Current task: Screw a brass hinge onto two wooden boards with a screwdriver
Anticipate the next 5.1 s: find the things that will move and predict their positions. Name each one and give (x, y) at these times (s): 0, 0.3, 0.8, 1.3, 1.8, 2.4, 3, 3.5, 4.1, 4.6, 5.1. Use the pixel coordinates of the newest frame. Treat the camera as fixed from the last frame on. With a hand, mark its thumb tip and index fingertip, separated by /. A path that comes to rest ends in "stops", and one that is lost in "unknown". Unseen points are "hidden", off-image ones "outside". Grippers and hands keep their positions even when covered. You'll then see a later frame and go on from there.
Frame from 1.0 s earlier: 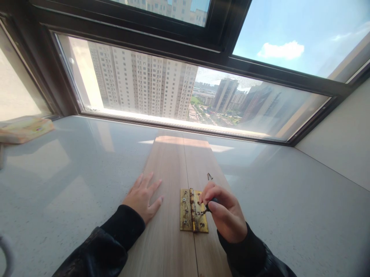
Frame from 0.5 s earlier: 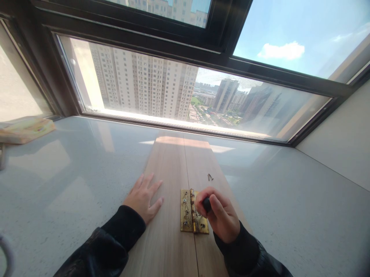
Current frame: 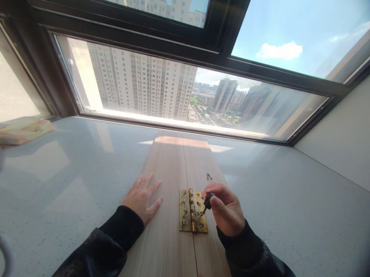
black-handled screwdriver: (207, 203) (207, 197) (208, 201) (214, 203) (209, 202) (209, 203) (210, 203) (211, 205) (212, 203) (216, 208) (214, 208)
right hand: (212, 198)/(208, 196) (217, 186)/(202, 194) (213, 194)/(208, 190) (220, 191)/(210, 198) (217, 192)/(204, 189) (214, 198)/(206, 187) (215, 198)/(205, 193) (215, 199)/(205, 200) (214, 198)/(206, 200) (203, 206)/(212, 215) (208, 207)/(212, 213)

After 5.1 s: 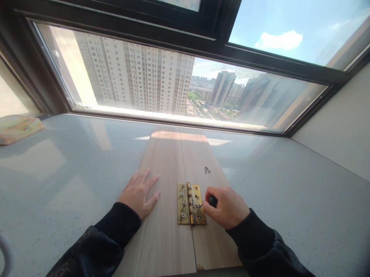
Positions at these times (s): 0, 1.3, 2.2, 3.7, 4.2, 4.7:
black-handled screwdriver: (212, 201) (221, 202) (209, 215) (196, 208) (200, 209) (196, 219)
small metal screw: (200, 206) (202, 168) stops
right hand: (207, 200)/(210, 206) (223, 188)/(218, 200) (214, 210)/(202, 215) (191, 211)/(189, 205) (202, 199)/(190, 207) (201, 212)/(190, 214)

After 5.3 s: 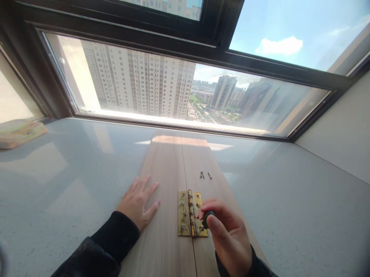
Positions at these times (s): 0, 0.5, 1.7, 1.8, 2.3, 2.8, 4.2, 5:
black-handled screwdriver: (206, 220) (219, 229) (209, 226) (209, 225) (210, 225) (216, 230) (209, 229) (212, 226)
right hand: (210, 218)/(204, 214) (220, 230)/(214, 231) (214, 233)/(205, 223) (216, 227)/(200, 224) (216, 231)/(209, 222) (224, 227)/(210, 228) (217, 224)/(196, 221) (217, 225)/(201, 220)

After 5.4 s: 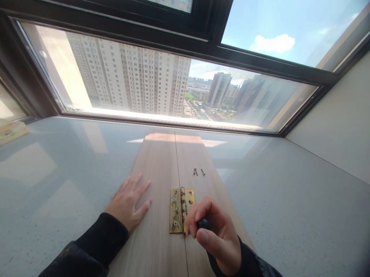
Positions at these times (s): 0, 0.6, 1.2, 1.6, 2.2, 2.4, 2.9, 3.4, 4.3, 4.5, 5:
black-handled screwdriver: (203, 225) (198, 222) (206, 210) (204, 216) (209, 231) (212, 217) (201, 222) (201, 217) (222, 213) (210, 214) (203, 222)
right hand: (200, 240)/(198, 227) (205, 206)/(191, 214) (213, 202)/(207, 196) (215, 211)/(208, 212) (211, 227)/(202, 236) (210, 223)/(207, 218) (208, 217)/(197, 213) (209, 216)/(200, 213) (233, 210)/(206, 207) (192, 217)/(201, 222) (192, 218)/(202, 228)

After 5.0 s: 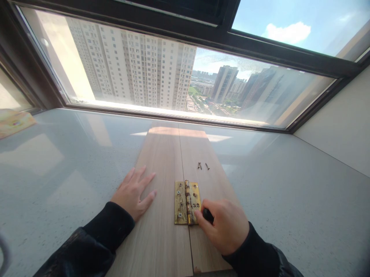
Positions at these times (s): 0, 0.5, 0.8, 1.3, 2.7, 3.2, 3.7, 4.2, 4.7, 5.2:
black-handled screwdriver: (208, 215) (210, 215) (223, 191) (225, 190) (204, 191) (204, 187) (195, 178) (193, 172) stops
small metal screw: (197, 216) (198, 216) (199, 183) (199, 165) (199, 165) (199, 165) hidden hidden hidden hidden
right hand: (197, 211)/(207, 220) (205, 217)/(202, 218) (212, 187)/(209, 181) (216, 183)/(213, 183) (203, 194)/(201, 189) (201, 188)/(201, 184) (185, 174)/(199, 183) (188, 165)/(204, 180) stops

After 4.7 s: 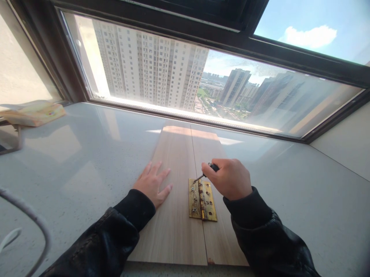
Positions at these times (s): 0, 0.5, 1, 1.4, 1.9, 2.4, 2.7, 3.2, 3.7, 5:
black-handled screwdriver: (209, 170) (208, 171) (209, 171) (204, 173) (203, 168) (202, 176) (199, 170) stops
right hand: (206, 164)/(218, 178) (206, 165)/(219, 179) (206, 166)/(215, 179) (197, 170)/(211, 177) (197, 164)/(202, 170) (198, 165)/(202, 174) (195, 167)/(197, 168) (198, 168)/(198, 164) (203, 165)/(196, 174) (202, 168)/(199, 165)

